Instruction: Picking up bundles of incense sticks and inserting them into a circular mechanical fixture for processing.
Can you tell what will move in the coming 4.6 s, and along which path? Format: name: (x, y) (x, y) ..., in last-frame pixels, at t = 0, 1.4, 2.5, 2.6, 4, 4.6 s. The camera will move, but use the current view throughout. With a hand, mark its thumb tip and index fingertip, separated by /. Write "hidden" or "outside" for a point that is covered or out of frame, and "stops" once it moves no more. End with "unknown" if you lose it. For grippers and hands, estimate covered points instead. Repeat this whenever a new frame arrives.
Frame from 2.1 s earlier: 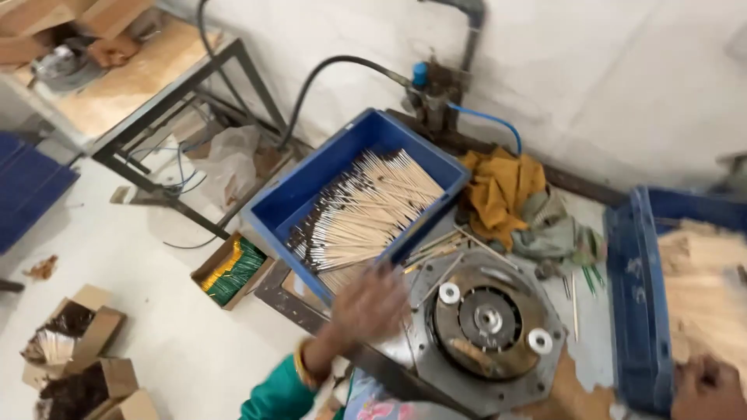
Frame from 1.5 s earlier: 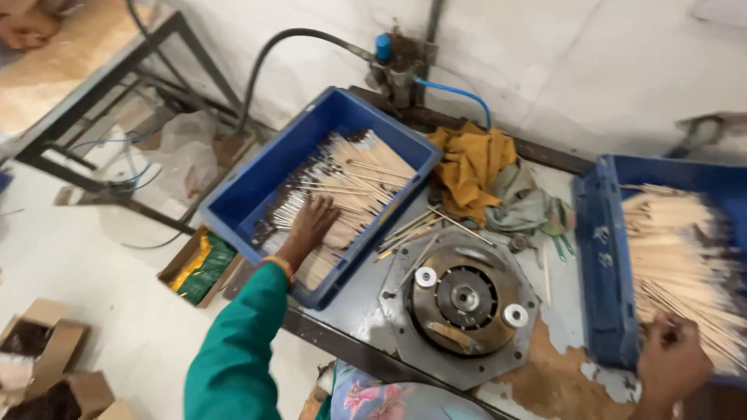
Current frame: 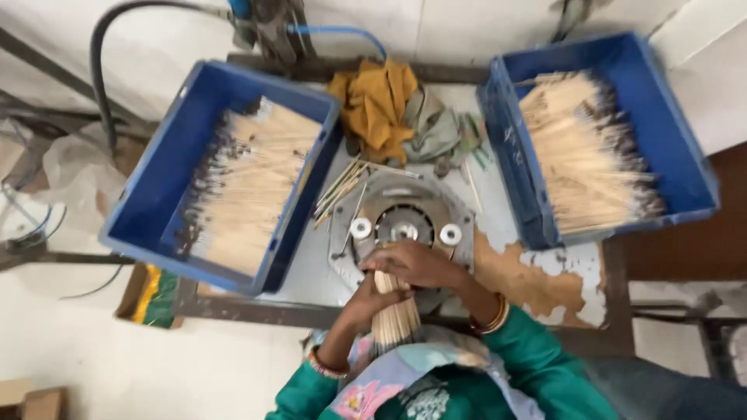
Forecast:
large bundle of dark-tipped wooden sticks: (394, 308) (372, 305) (376, 296) (371, 298) (376, 307) (368, 318)
small bunch of wooden sticks: hidden (438, 214) (412, 279) (421, 266) (423, 258) (418, 249)
left hand: (409, 300)/(406, 281) (384, 291)/(378, 280) (393, 293)/(385, 274) (389, 293)/(384, 275) (386, 298)/(380, 284) (378, 302)/(374, 292)
right hand: (381, 263)/(372, 265) (422, 245)/(413, 245) (423, 284)/(415, 273) (435, 271)/(421, 260) (415, 260)/(412, 259) (428, 255)/(424, 243)

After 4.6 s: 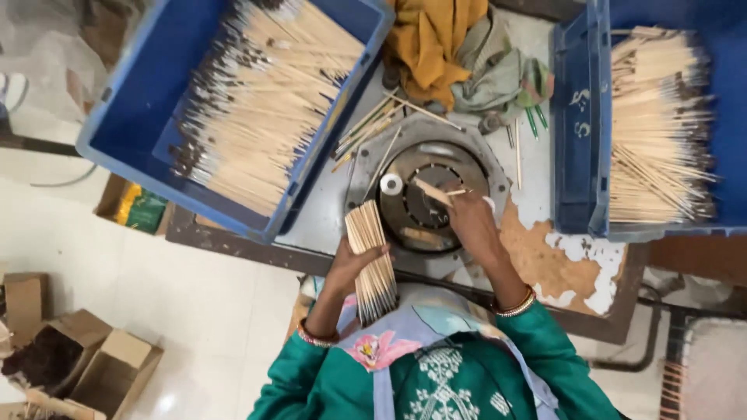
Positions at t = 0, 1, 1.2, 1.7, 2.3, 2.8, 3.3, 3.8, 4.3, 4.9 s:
large bundle of dark-tipped wooden sticks: (371, 260) (380, 255) (381, 242) (377, 257) (380, 252) (376, 242) (378, 250) (382, 257) (389, 237) (373, 254)
small bunch of wooden sticks: (439, 195) (456, 206) (433, 228) (439, 195) (444, 191) (429, 215) (440, 188) (438, 193) (418, 230) (441, 197)
left hand: (386, 247)/(380, 233) (396, 246)/(393, 234) (400, 246)/(396, 223) (389, 245)/(383, 228) (397, 245)/(391, 232) (401, 249)/(400, 228) (390, 241)/(387, 231) (397, 234)/(391, 227) (405, 242)/(397, 217) (386, 244)/(382, 224)
right hand: (449, 204)/(448, 188) (439, 213)/(430, 200) (439, 240)/(427, 226) (447, 208)/(442, 193) (457, 200)/(456, 183) (438, 236)/(435, 217) (454, 202)/(448, 186) (464, 202)/(460, 187) (429, 236)/(428, 220) (447, 209)/(445, 195)

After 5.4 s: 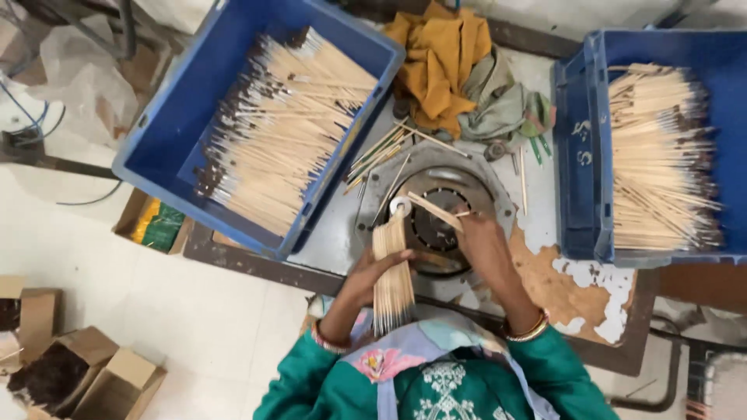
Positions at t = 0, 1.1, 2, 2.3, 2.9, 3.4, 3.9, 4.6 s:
large bundle of dark-tipped wooden sticks: (392, 274) (372, 248) (385, 256) (383, 276) (381, 271) (394, 256) (382, 276) (382, 266)
small bunch of wooden sticks: (440, 213) (510, 215) (447, 211) (442, 217) (437, 215) (434, 249) (441, 220) (440, 211)
left hand: (410, 258)/(408, 248) (392, 244)/(386, 232) (405, 258)/(401, 249) (396, 260)/(393, 248) (398, 253)/(393, 243) (411, 262)/(408, 240) (394, 257)/(391, 247) (392, 248)/(392, 241)
right hand: (465, 220)/(463, 212) (473, 241)/(461, 223) (475, 231)/(469, 224) (457, 224)/(457, 216) (459, 227)/(459, 222) (443, 259)/(437, 240) (457, 227)/(456, 213) (459, 226)/(457, 208)

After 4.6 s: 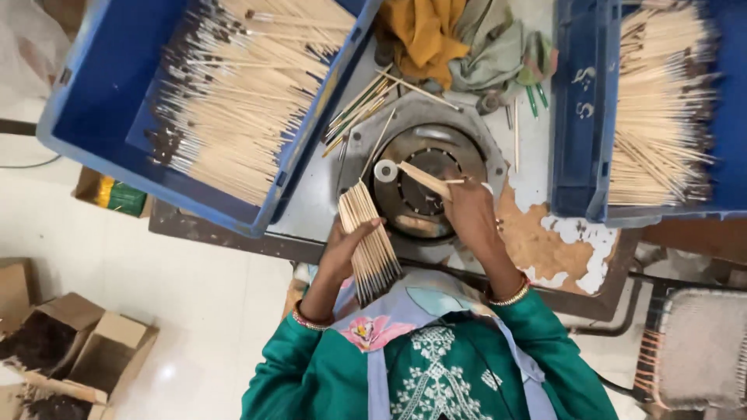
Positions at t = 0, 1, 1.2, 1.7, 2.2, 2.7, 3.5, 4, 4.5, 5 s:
large bundle of dark-tipped wooden sticks: (368, 243) (365, 244) (384, 233) (367, 254) (377, 233) (377, 242) (363, 246) (385, 230) (358, 240) (355, 237)
small bunch of wooden sticks: (428, 182) (442, 189) (416, 230) (428, 189) (439, 182) (433, 210) (427, 187) (422, 226) (428, 180) (398, 206)
left hand: (378, 224)/(377, 216) (382, 235)/(376, 217) (401, 238)/(395, 218) (382, 236)/(379, 224) (400, 235)/(397, 225) (393, 237)/(389, 217) (373, 221)/(367, 212) (402, 236)/(397, 221) (372, 234)/(368, 223) (357, 247)/(368, 211)
right hand: (448, 199)/(447, 179) (444, 204)/(442, 187) (431, 237)/(428, 217) (444, 200)/(444, 184) (453, 209)/(456, 200) (436, 213)/(437, 197) (449, 201)/(453, 181) (443, 211)/(440, 200) (445, 197)/(446, 181) (391, 219)/(396, 213)

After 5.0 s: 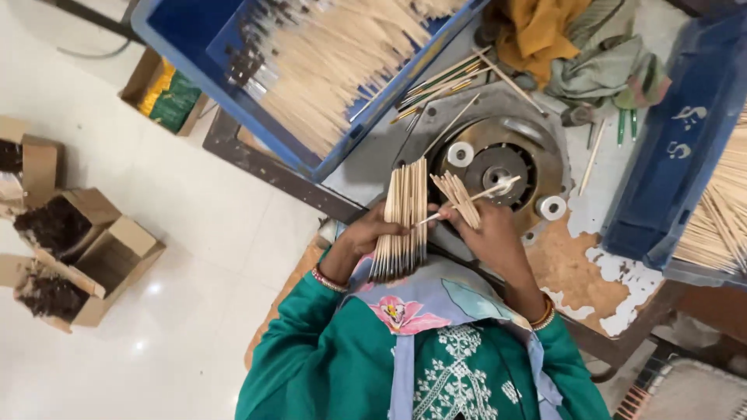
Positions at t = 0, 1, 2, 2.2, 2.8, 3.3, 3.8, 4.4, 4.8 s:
large bundle of dark-tipped wooden sticks: (403, 219) (389, 201) (407, 208) (398, 206) (403, 211) (447, 219) (412, 216) (430, 215) (405, 213)
small bunch of wooden sticks: (459, 201) (590, 187) outside outside hidden hidden hidden hidden hidden
small bunch of wooden sticks: hidden hidden hidden hidden hidden hidden (545, 184) (461, 208) (502, 169)
left hand: (404, 230)/(422, 197) (412, 198)/(404, 186) (422, 195)/(419, 189) (416, 191)/(411, 184) (419, 196)/(415, 186) (457, 233)/(462, 210) (426, 204)/(425, 196) (443, 230)/(447, 199) (421, 197)/(422, 186)
right hand: (449, 213)/(454, 207) (604, 200)/(620, 184) outside (720, 216)/(741, 184) (705, 174)/(732, 156) (512, 208)/(504, 204) (562, 192)/(565, 186) (487, 211)/(488, 204) (517, 184)/(519, 175)

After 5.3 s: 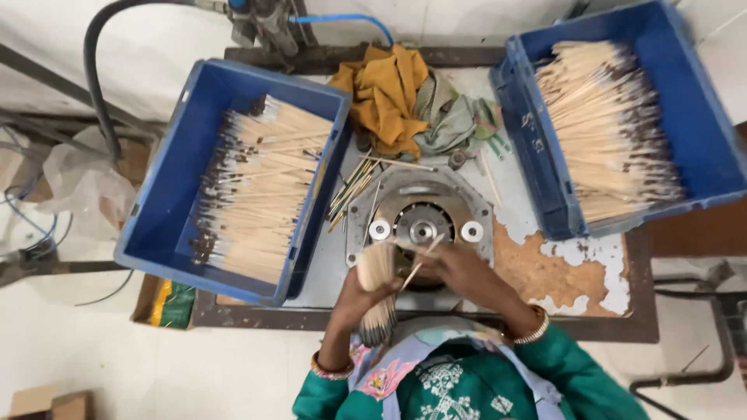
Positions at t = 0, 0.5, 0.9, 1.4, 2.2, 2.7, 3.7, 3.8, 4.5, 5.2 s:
large bundle of dark-tipped wooden sticks: (376, 289) (371, 292) (367, 274) (373, 293) (374, 292) (371, 295) (371, 299) (372, 290) (374, 297) (369, 284)
small bunch of wooden sticks: (418, 250) (418, 219) (445, 211) (429, 229) (431, 233) (416, 231) (419, 234) (425, 226) (415, 232) (413, 221)
left hand: (395, 286)/(393, 272) (380, 280)/(380, 269) (392, 269)/(391, 259) (389, 281)/(386, 271) (387, 279)/(383, 266) (378, 273)/(378, 266) (377, 284)/(378, 273) (386, 286)/(384, 273) (385, 284)/(382, 273) (384, 279)/(379, 270)
right hand: (424, 266)/(417, 253) (428, 231)/(424, 223) (439, 240)/(434, 232) (425, 242)/(420, 230) (424, 245)/(421, 237) (434, 240)/(434, 234) (435, 240)/(429, 226) (429, 246)/(425, 231) (432, 241)/(429, 227) (437, 235)/(430, 221)

